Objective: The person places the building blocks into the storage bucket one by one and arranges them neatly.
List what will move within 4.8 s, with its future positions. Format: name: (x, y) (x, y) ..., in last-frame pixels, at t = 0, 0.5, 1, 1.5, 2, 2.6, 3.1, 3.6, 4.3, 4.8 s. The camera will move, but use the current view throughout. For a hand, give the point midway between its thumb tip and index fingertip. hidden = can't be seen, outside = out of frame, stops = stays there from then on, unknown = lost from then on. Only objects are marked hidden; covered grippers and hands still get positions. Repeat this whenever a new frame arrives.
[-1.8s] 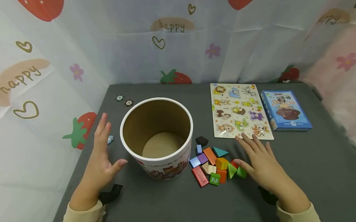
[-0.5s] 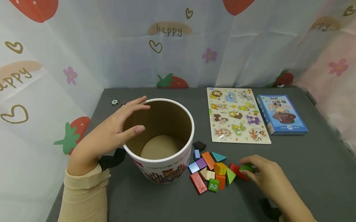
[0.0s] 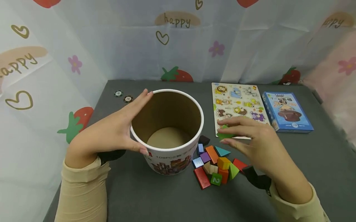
white storage bucket: (168, 131) (172, 129) (173, 127) (175, 129) stops
green cube block: (225, 133) (189, 121) (188, 122) hidden hidden hidden hidden hidden hidden hidden
red rectangular block: (240, 165) (240, 165) (240, 165) (240, 165) (242, 166) (242, 133) (203, 115) (184, 119) (172, 134) (172, 134)
left hand: (150, 120) (157, 117) (150, 103) (152, 111) (153, 116) (147, 117) (147, 116) (149, 113) stops
right hand: (215, 138) (185, 123) (183, 125) (232, 141) (233, 164) (234, 133) (199, 116) (182, 119) (220, 154) (219, 166)

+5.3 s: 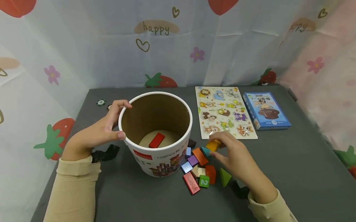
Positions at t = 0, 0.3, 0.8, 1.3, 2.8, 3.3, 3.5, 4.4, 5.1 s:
yellow wedge block: (213, 145) (193, 115) (161, 123) hidden hidden hidden hidden hidden hidden
black block: (192, 143) (192, 143) (192, 143) (192, 143) hidden (200, 127) (206, 106) (171, 142) (171, 142)
right hand: (206, 146) (186, 117) (155, 126) unknown

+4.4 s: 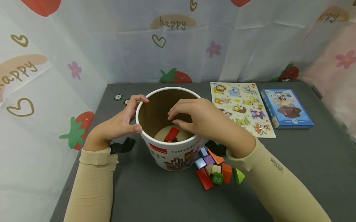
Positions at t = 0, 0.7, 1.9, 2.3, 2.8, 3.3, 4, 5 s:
lime green triangular block: (239, 176) (239, 176) (233, 140) (194, 109) (172, 118) hidden hidden hidden
teal triangular block: (223, 150) (223, 150) (223, 150) (223, 150) (223, 150) (224, 150) (224, 150) (232, 110)
right hand: (171, 123) (222, 155) (224, 140) (190, 115) (168, 122) (185, 117) (219, 150) (224, 117)

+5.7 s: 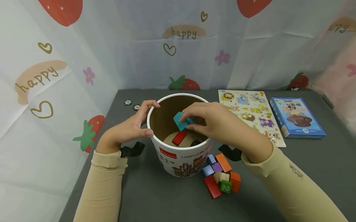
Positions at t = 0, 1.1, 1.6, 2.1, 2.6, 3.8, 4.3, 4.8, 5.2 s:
teal triangular block: (182, 121) (180, 146) stops
chunky orange block: (235, 181) (236, 179) (236, 184) (243, 189) (234, 149) hidden hidden hidden hidden
right hand: (183, 126) (224, 174) (226, 182) (231, 185) (223, 148) (192, 117) (217, 156) (213, 181) (218, 184)

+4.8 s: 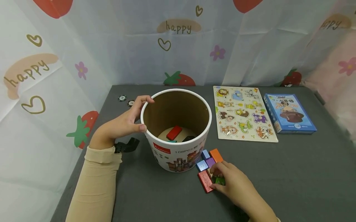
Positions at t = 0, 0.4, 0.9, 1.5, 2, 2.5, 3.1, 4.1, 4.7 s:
green cube with number 2: (220, 181) (224, 184) (221, 178) (223, 165) (201, 115) (181, 122) (174, 141) hidden hidden
right hand: (206, 176) (212, 178) (213, 169) (216, 155) (196, 113) (176, 114) (211, 140) (208, 155) (214, 151)

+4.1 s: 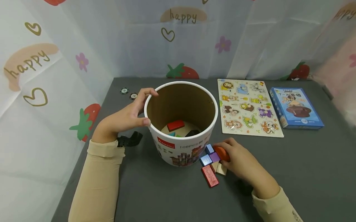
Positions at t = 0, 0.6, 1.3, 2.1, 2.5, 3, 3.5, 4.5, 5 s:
orange rectangular block: (222, 153) (226, 150) (237, 112) (190, 103) (187, 105) (182, 133) stops
natural wood cube block: (221, 169) (221, 169) (221, 169) (221, 169) (221, 169) (221, 169) (221, 169) (233, 151) (207, 99)
right hand: (212, 151) (217, 146) (228, 113) (184, 104) (181, 107) (211, 112) (213, 166) (220, 148) (199, 104)

